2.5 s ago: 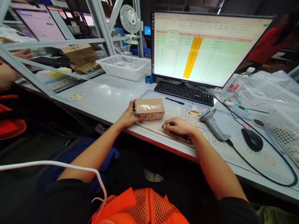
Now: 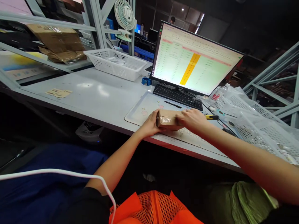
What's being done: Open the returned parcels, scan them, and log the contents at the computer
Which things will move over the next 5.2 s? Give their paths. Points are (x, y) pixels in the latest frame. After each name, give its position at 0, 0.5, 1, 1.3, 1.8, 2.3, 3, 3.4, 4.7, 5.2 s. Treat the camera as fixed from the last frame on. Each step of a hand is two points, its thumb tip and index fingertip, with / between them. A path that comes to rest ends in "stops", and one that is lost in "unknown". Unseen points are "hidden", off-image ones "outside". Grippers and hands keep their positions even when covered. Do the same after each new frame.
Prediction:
small brown cardboard box: (169, 119) (171, 119) (168, 121) (169, 118) (172, 118) (174, 116) (164, 106) (179, 98) hidden hidden
black and yellow utility knife: (208, 117) (189, 127) (198, 135) stops
left hand: (166, 131)/(161, 110) (164, 111)/(163, 104) (172, 112)/(169, 112) (167, 104)/(167, 108) (170, 102)/(172, 102) (159, 115)/(165, 114) (153, 99)/(150, 105) (158, 85)/(153, 88) unknown
right hand: (184, 118)/(183, 119) (190, 125)/(186, 117) (175, 123)/(172, 121) (173, 122)/(171, 118) (179, 124)/(175, 123) (190, 118)/(176, 114) (172, 104)/(175, 110) (198, 93)/(194, 94) unknown

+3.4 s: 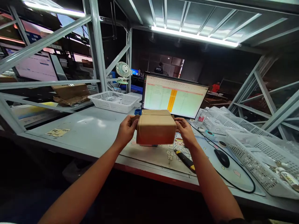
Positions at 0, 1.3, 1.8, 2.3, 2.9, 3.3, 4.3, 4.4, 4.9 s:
black computer mouse: (222, 157) (222, 157) (222, 157) (222, 157) (219, 156) (219, 156) (218, 153) stops

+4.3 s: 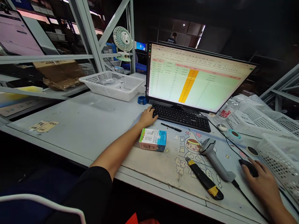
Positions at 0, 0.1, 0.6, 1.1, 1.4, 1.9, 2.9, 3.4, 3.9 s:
left hand: (157, 116)/(155, 110) (159, 116)/(158, 110) (162, 118)/(161, 113) stops
right hand: (245, 166)/(248, 157) (245, 158)/(247, 148) (174, 115)/(175, 112) (173, 115)/(175, 113) (173, 116)/(175, 112) (172, 116)/(175, 113) (173, 115)/(175, 113) (171, 118)/(169, 116) (175, 116)/(173, 114)

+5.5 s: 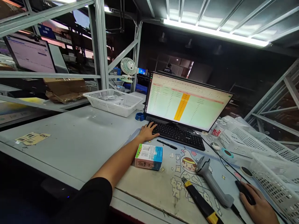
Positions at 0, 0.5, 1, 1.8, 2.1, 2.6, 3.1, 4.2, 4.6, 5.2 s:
black computer mouse: (245, 192) (246, 194) (246, 193) (246, 193) (245, 192) (246, 194) (242, 184) (247, 193) stops
left hand: (159, 134)/(157, 125) (159, 133)/(156, 126) (155, 129)/(151, 123) (158, 132)/(156, 125) (158, 132)/(156, 125) (157, 132)/(155, 125) (156, 131)/(154, 125) (145, 125)/(147, 124) (152, 130)/(152, 128) (158, 134)/(156, 128)

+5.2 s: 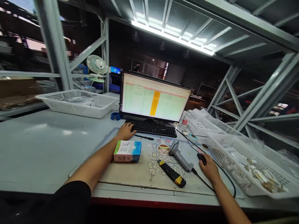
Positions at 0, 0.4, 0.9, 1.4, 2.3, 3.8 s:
blue, white and green product box: (128, 151) (128, 151) (128, 151) (128, 151) (181, 145) (163, 122)
small white printed card: hidden hidden hidden hidden (131, 154) (149, 136)
black computer mouse: (202, 159) (203, 160) (203, 160) (203, 158) hidden (204, 121)
left hand: (135, 130)/(133, 125) (137, 132)/(135, 126) (136, 132)/(135, 126) (136, 132)/(135, 126) (138, 129)/(138, 130) (155, 126)/(153, 128)
right hand: (201, 159)/(200, 154) (201, 160)/(201, 155) (201, 160)/(202, 156) (200, 160)/(203, 155) (188, 147)/(188, 141) (167, 120)/(165, 130)

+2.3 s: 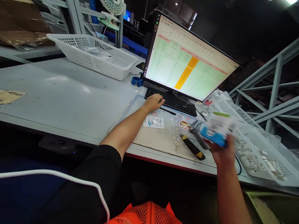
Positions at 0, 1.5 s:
blue, white and green product box: (218, 129) (212, 99)
small white printed card: (154, 123) (185, 112)
left hand: (164, 100)/(162, 101) (195, 102)/(188, 104)
right hand: (230, 133)/(221, 125) (219, 100)/(203, 109)

